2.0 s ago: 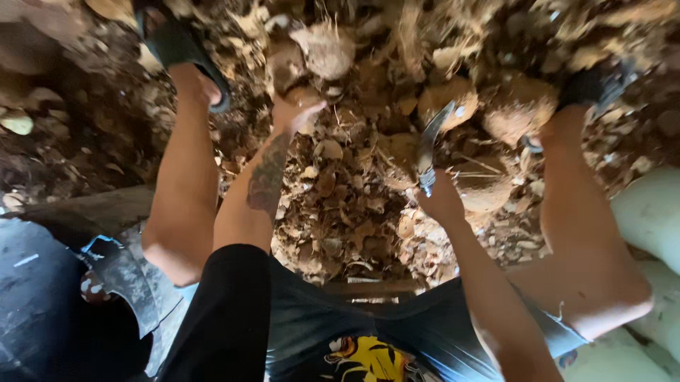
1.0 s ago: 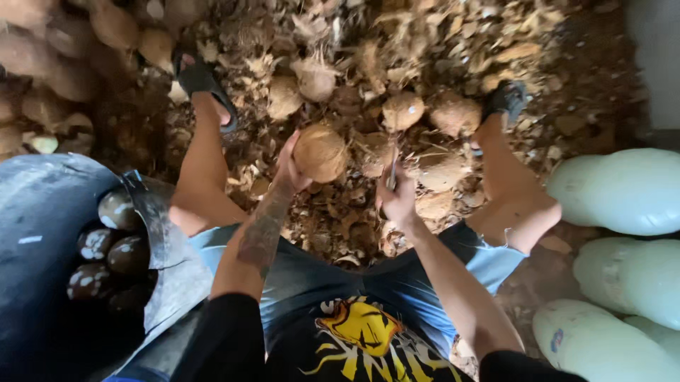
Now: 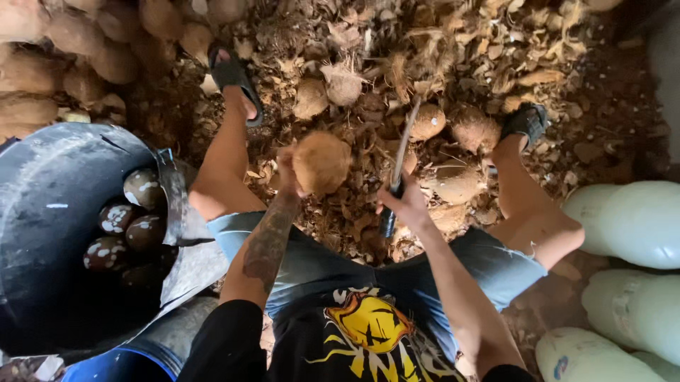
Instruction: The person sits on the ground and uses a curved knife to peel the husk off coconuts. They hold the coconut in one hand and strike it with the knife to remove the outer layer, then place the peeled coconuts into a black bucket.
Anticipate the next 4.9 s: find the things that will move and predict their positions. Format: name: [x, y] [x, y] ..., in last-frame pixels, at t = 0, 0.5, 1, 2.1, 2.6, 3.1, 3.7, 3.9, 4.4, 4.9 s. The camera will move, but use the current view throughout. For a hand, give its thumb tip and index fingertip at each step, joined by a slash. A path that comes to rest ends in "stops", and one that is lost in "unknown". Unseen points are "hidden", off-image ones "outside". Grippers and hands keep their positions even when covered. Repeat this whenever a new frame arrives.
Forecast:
curved knife: [399, 164] [416, 245] [394, 243] [348, 195] [345, 194] [343, 193] [358, 199] [369, 169] [376, 177] [378, 173]
right hand: [375, 194]/[382, 191] [370, 218]/[372, 229] [352, 229]/[358, 237] [353, 214]/[359, 227] [351, 210]/[349, 219] [352, 210]/[356, 225] [349, 220]/[352, 231] [352, 219]/[353, 221] [358, 198]/[361, 211] [355, 211]/[355, 215]

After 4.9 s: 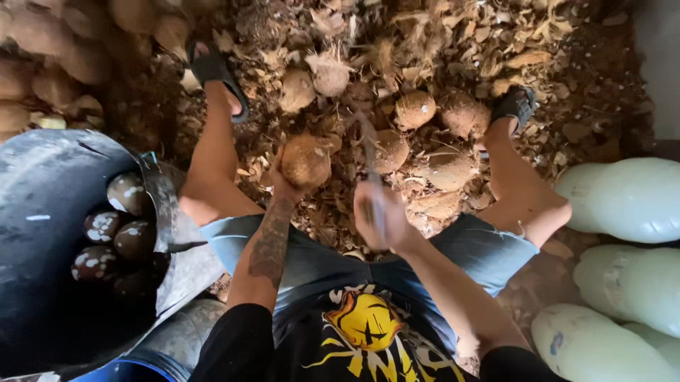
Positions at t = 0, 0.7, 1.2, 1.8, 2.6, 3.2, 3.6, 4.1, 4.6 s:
curved knife: [372, 172] [346, 193] [341, 193] [361, 197] [380, 247] [337, 194] [392, 260] [387, 256] [375, 262]
left hand: [280, 150]/[305, 145] [285, 153]/[310, 152] [286, 149]/[309, 157] [289, 152]/[308, 149] [281, 149]/[303, 147] [279, 152]/[307, 152] [289, 150]/[312, 148] [287, 152]/[309, 150] [293, 151]/[309, 154]
right hand: [352, 212]/[353, 216] [347, 217]/[353, 226] [340, 217]/[344, 225] [348, 224]/[353, 227] [345, 217]/[345, 214] [344, 227]/[344, 211] [344, 199]/[346, 209] [348, 224]/[360, 231] [337, 226]/[346, 226]

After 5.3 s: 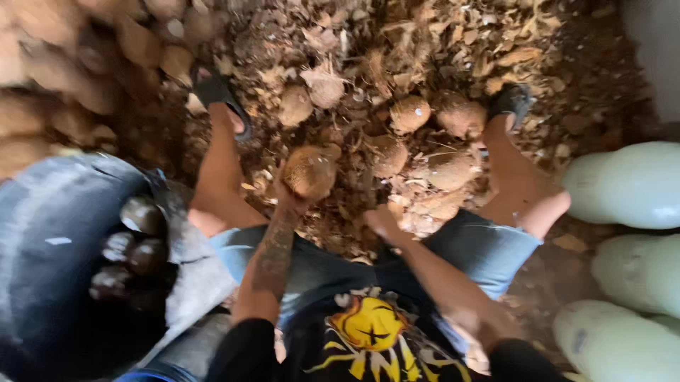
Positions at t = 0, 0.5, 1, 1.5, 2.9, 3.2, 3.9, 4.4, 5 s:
curved knife: [371, 202] [359, 200] [353, 199] [346, 199] [387, 241] [359, 164] [385, 217] [384, 217] [375, 238]
left hand: [281, 163]/[307, 159] [278, 159]/[305, 156] [282, 161]/[310, 158] [274, 161]/[302, 155] [280, 157]/[303, 157] [273, 150]/[293, 143] [283, 159]/[307, 156] [277, 158]/[294, 150] [279, 164]/[302, 161]
right hand: [352, 223]/[356, 224] [350, 229]/[354, 227] [350, 229]/[355, 230] [344, 231]/[350, 219] [355, 218]/[365, 218] [358, 215]/[359, 215] [379, 200]/[368, 212] [352, 212]/[359, 213] [347, 216]/[357, 223]

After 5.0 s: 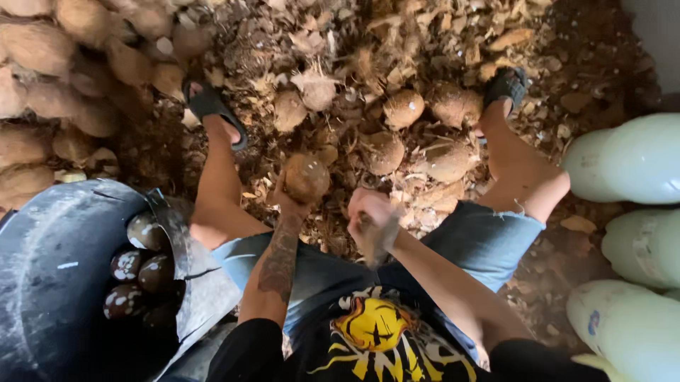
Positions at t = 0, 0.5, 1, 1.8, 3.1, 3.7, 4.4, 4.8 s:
curved knife: [377, 237] [379, 231] [376, 211] [370, 181] [386, 240] [339, 198] [357, 164] [366, 202]
left hand: [277, 171]/[299, 166] [277, 169]/[293, 154] [282, 164]/[307, 159] [272, 160]/[294, 153] [284, 164]/[308, 159] [281, 163]/[307, 159] [282, 164]/[304, 154] [275, 163]/[301, 155]
right hand: [347, 217]/[358, 223] [348, 218]/[348, 218] [345, 216]/[348, 207] [356, 221]/[368, 215] [365, 216]/[360, 211] [350, 221]/[354, 225] [364, 220]/[370, 228] [359, 235]/[363, 242]

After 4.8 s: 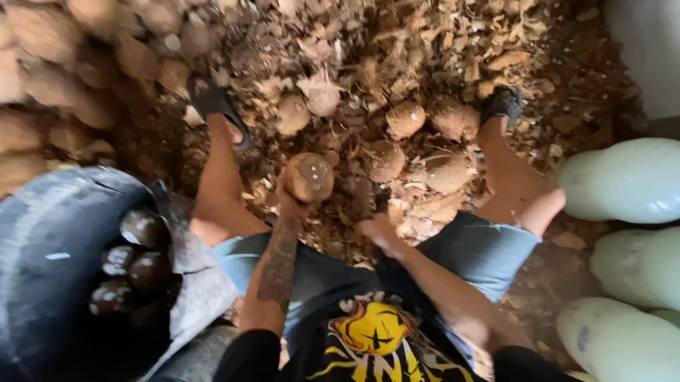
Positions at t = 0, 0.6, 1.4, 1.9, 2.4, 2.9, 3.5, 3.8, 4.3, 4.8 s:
curved knife: [364, 204] [370, 185] [372, 235] [391, 244] [390, 250] [383, 202] [400, 242] [369, 171] [360, 183] [376, 195]
left hand: [276, 159]/[302, 154] [280, 163]/[304, 158] [280, 160]/[303, 157] [282, 165]/[305, 162] [278, 166]/[298, 159] [282, 163]/[306, 159] [284, 162]/[309, 168] [284, 161]/[305, 154] [291, 170]/[309, 165] [286, 162]/[304, 160]
right hand: [356, 236]/[360, 243] [364, 215]/[369, 219] [352, 225]/[355, 219] [352, 214]/[354, 195] [356, 225]/[363, 222] [365, 215]/[369, 214] [358, 214]/[362, 218] [368, 219]/[371, 230] [363, 223]/[368, 230] [364, 217]/[360, 221]

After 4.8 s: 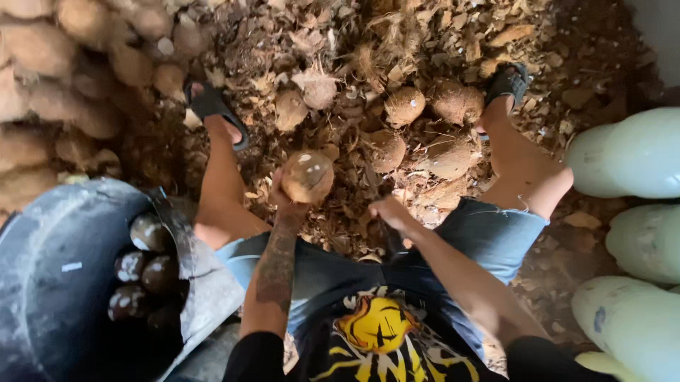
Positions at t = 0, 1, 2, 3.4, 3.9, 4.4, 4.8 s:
curved knife: [375, 189] [372, 190] [345, 198] [364, 166] [365, 153] [357, 159] [352, 189]
left hand: [281, 160]/[298, 158] [279, 168]/[295, 168] [287, 164]/[307, 163] [276, 162]/[298, 154] [278, 162]/[298, 157] [273, 167]/[293, 155] [296, 165]/[308, 161]
right hand: [364, 212]/[361, 216] [359, 222]/[366, 230] [350, 216]/[354, 219] [353, 218]/[350, 188] [364, 215]/[359, 205] [358, 212]/[370, 216] [353, 227]/[356, 221]

